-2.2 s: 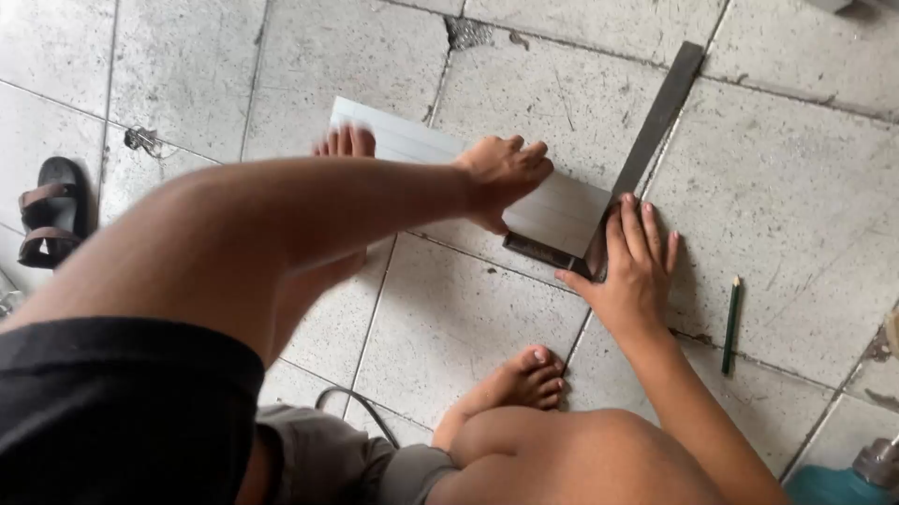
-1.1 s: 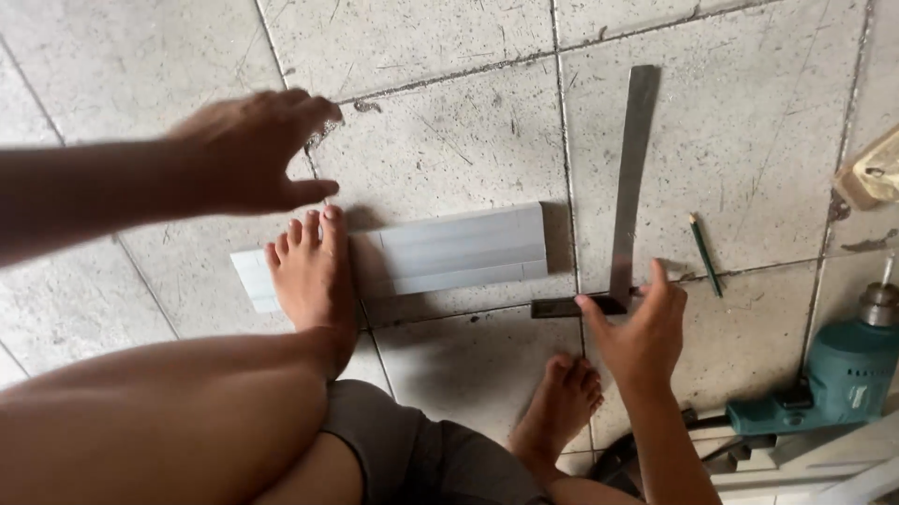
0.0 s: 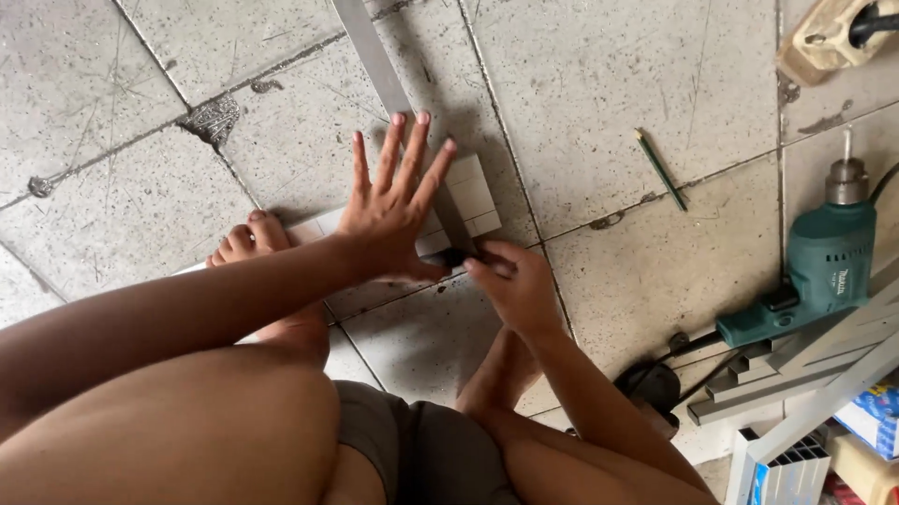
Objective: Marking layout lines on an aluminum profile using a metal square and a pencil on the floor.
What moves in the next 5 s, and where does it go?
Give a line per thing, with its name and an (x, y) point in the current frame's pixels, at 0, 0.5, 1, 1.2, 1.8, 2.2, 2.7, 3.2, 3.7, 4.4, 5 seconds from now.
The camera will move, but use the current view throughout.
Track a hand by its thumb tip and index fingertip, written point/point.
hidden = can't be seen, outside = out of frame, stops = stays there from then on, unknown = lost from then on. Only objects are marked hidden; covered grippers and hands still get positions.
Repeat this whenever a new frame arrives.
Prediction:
metal try square: (409, 129) (418, 137) (421, 145) (421, 146) (424, 144) (429, 144) (428, 142) (428, 142) (428, 145) (412, 154) (428, 150)
green pencil: (660, 170) (651, 173) (574, 190) (568, 191) (542, 209) (528, 207) (525, 213) (522, 212) (540, 253) (563, 241) (546, 216)
left hand: (443, 274)/(448, 141) (451, 281)/(440, 149) (453, 277)/(440, 141) (454, 277)/(442, 142) (455, 274)/(439, 141) (458, 270)/(440, 138) (458, 270)/(442, 138) (456, 271)/(442, 138) (458, 275)/(441, 139) (443, 284)/(427, 151) (463, 279)/(441, 144)
right hand: (467, 265)/(479, 245) (649, 177)/(662, 161) (573, 188)/(564, 174) (549, 195)/(550, 173) (525, 196)/(518, 177) (504, 206)/(502, 193) (504, 213)/(497, 202) (499, 214)/(493, 201) (498, 255)/(504, 250) (542, 236)/(529, 222) (503, 210)/(501, 194)

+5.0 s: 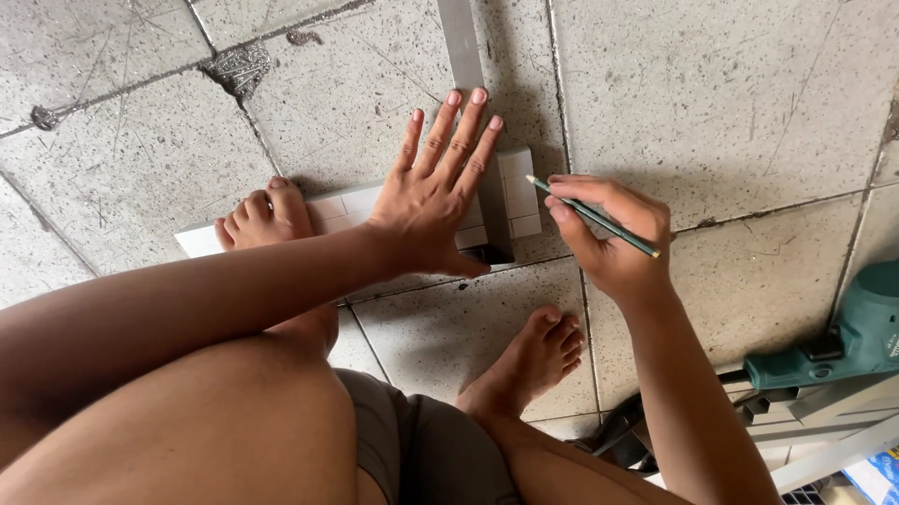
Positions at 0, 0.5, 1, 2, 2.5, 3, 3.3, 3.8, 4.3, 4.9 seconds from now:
metal try square: (475, 125) (479, 123) (480, 122) (479, 122) (463, 124) (405, 145) (374, 153) (352, 164) (357, 157) (380, 169)
green pencil: (593, 216) (573, 208) (573, 207) (564, 208) (635, 267) (685, 266) (615, 251) (471, 249) (510, 239) (682, 352)
left hand: (491, 273)/(491, 120) (492, 270)/(495, 119) (493, 267)/(494, 117) (495, 266)/(494, 116) (481, 277)/(479, 120) (425, 283)/(424, 146) (394, 295)/(388, 160) (392, 304)/(366, 163) (386, 289)/(370, 162) (406, 290)/(386, 165)
right hand: (555, 207)/(556, 188) (535, 198)/(541, 186) (538, 202)/(543, 187) (531, 198)/(534, 184) (592, 258)/(591, 254) (644, 260)/(639, 249) (576, 252)/(570, 242) (438, 254)/(425, 253) (474, 240)/(455, 241) (625, 320)/(608, 310)

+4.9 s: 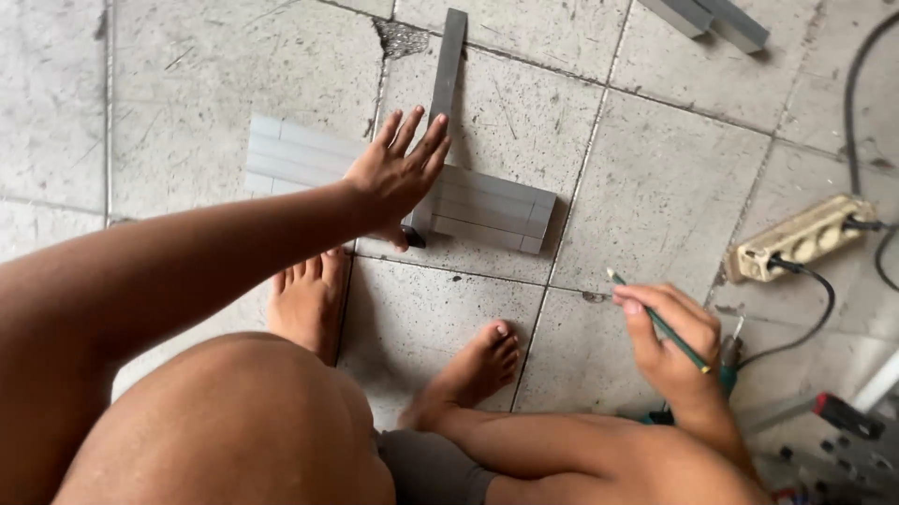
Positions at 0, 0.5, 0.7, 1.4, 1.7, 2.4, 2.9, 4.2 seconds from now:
metal try square: (437, 143) (449, 161) (453, 159) (381, 151) (399, 149) stops
green pencil: (659, 321) (806, 318) (851, 281) (474, 205) (478, 216) (457, 216) (451, 210) (445, 210)
left hand: (397, 253)/(443, 142) (427, 245)/(457, 157) (433, 231)/(460, 157) (350, 272)/(389, 159) (362, 266)/(405, 154) (378, 264)/(417, 151) stops
right hand: (628, 295)/(614, 289) (723, 267)/(722, 229) (791, 249)/(782, 220) (450, 195)/(444, 198) (460, 217)/(453, 201) (441, 213)/(435, 197) (440, 210)/(430, 192) (436, 207)/(424, 196)

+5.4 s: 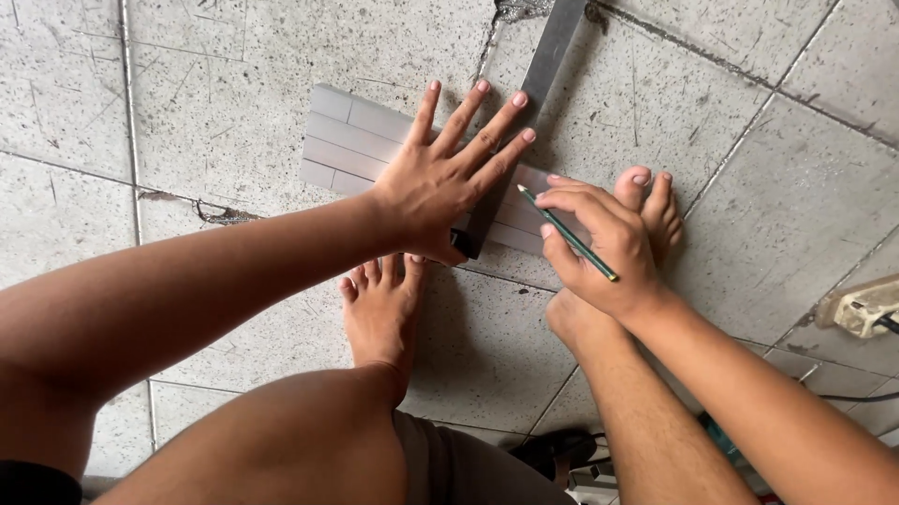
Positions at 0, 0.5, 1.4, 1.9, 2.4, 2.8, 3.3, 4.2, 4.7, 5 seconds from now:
metal try square: (520, 123) (522, 123) (519, 121) (517, 124) (515, 122) (510, 122) (461, 118) (451, 113) (426, 108) (345, 111)
green pencil: (567, 233) (567, 228) (535, 275) (552, 228) (551, 225) (547, 275) (565, 212) (555, 182) (629, 169) (540, 212)
left hand: (459, 263)/(532, 133) (454, 263)/(531, 134) (458, 256)/(528, 132) (454, 261)/(530, 133) (450, 261)/(526, 132) (450, 262)/(522, 132) (422, 264)/(472, 119) (420, 270)/(465, 118) (399, 273)/(437, 108) (322, 279)/(354, 118)
right hand: (554, 233)/(542, 204) (555, 225)/(544, 200) (519, 270)/(509, 253) (539, 221)/(533, 204) (539, 218)/(531, 199) (532, 271)/(521, 254) (506, 249)/(540, 208) (506, 227)/(538, 180) (600, 191)/(598, 163) (535, 217)/(522, 172)

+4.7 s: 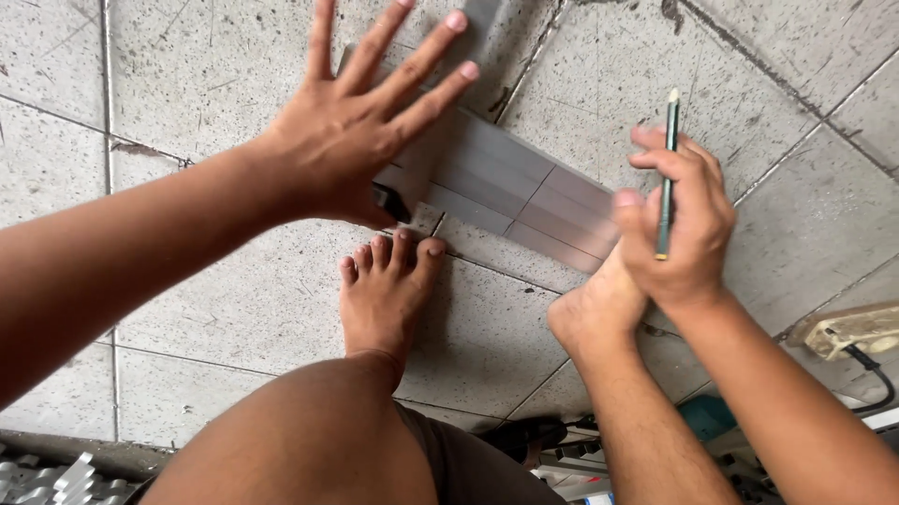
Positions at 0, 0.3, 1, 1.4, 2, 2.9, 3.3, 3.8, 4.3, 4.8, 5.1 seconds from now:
metal try square: (459, 59) (362, 40) (391, 50) (398, 49) (442, 30) (440, 21) (436, 19) (434, 14) (438, 7) stops
green pencil: (667, 174) (570, 204) (460, 214) (450, 207) (446, 199) (430, 191) (409, 182) (408, 179) (407, 176) (398, 254) (417, 206)
left hand: (390, 244)/(472, 61) (297, 238)/(375, 51) (281, 227)/(381, 71) (296, 216)/(384, 64) (411, 327)/(420, 256) (406, 326)/(421, 255) (401, 322)/(419, 255) (396, 323)/(420, 253) (395, 318)/(422, 252) (398, 319)/(413, 253) (399, 325)/(420, 254)
right hand: (630, 192)/(636, 161) (562, 208)/(560, 156) (442, 200)/(430, 177) (430, 193)/(420, 171) (418, 179)/(415, 169) (400, 173)/(396, 160) (377, 161)/(384, 147) (375, 157)/(381, 146) (381, 153)/(377, 143) (371, 240)/(364, 233) (388, 190)/(389, 173)

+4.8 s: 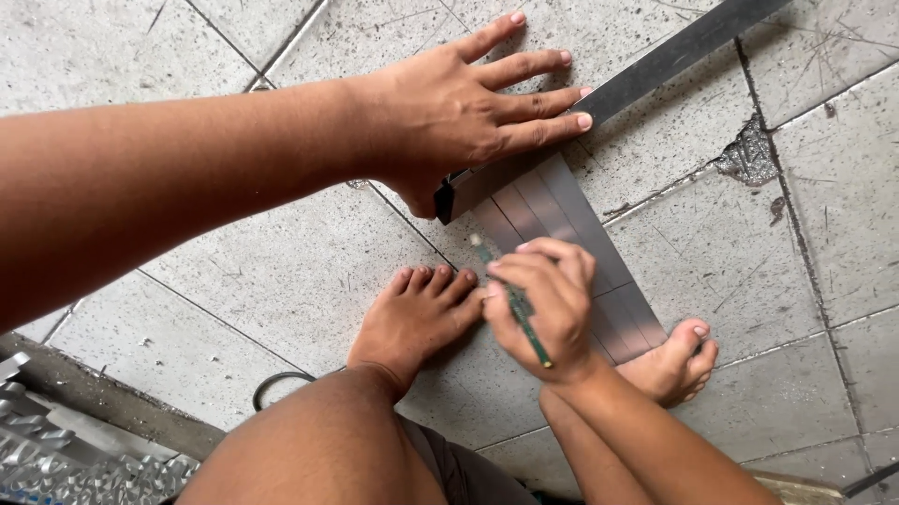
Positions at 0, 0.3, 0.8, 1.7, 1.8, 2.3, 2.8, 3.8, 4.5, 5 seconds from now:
metal try square: (594, 108) (594, 104) (603, 110) (607, 104) (608, 104) (607, 98) (600, 93) (591, 88) (407, 57) (407, 57)
green pencil: (513, 302) (564, 271) (576, 255) (578, 246) (578, 246) (521, 271) (564, 240) (552, 270) outside hidden
left hand: (431, 348)/(475, 293) (428, 354)/(481, 297) (425, 356)/(484, 297) (428, 341)/(489, 291) (428, 340)/(490, 291) (429, 334)/(489, 288) (427, 337)/(486, 288) (425, 346)/(479, 288) (437, 330)/(620, 243) (521, 315)/(602, 295)
right hand: (492, 279)/(485, 269) (544, 248)/(547, 232) (557, 227)/(563, 214) (560, 216)/(563, 206) (563, 216)/(567, 206) (499, 245)/(496, 239) (548, 209)/(548, 200) (532, 245)/(531, 234) outside outside

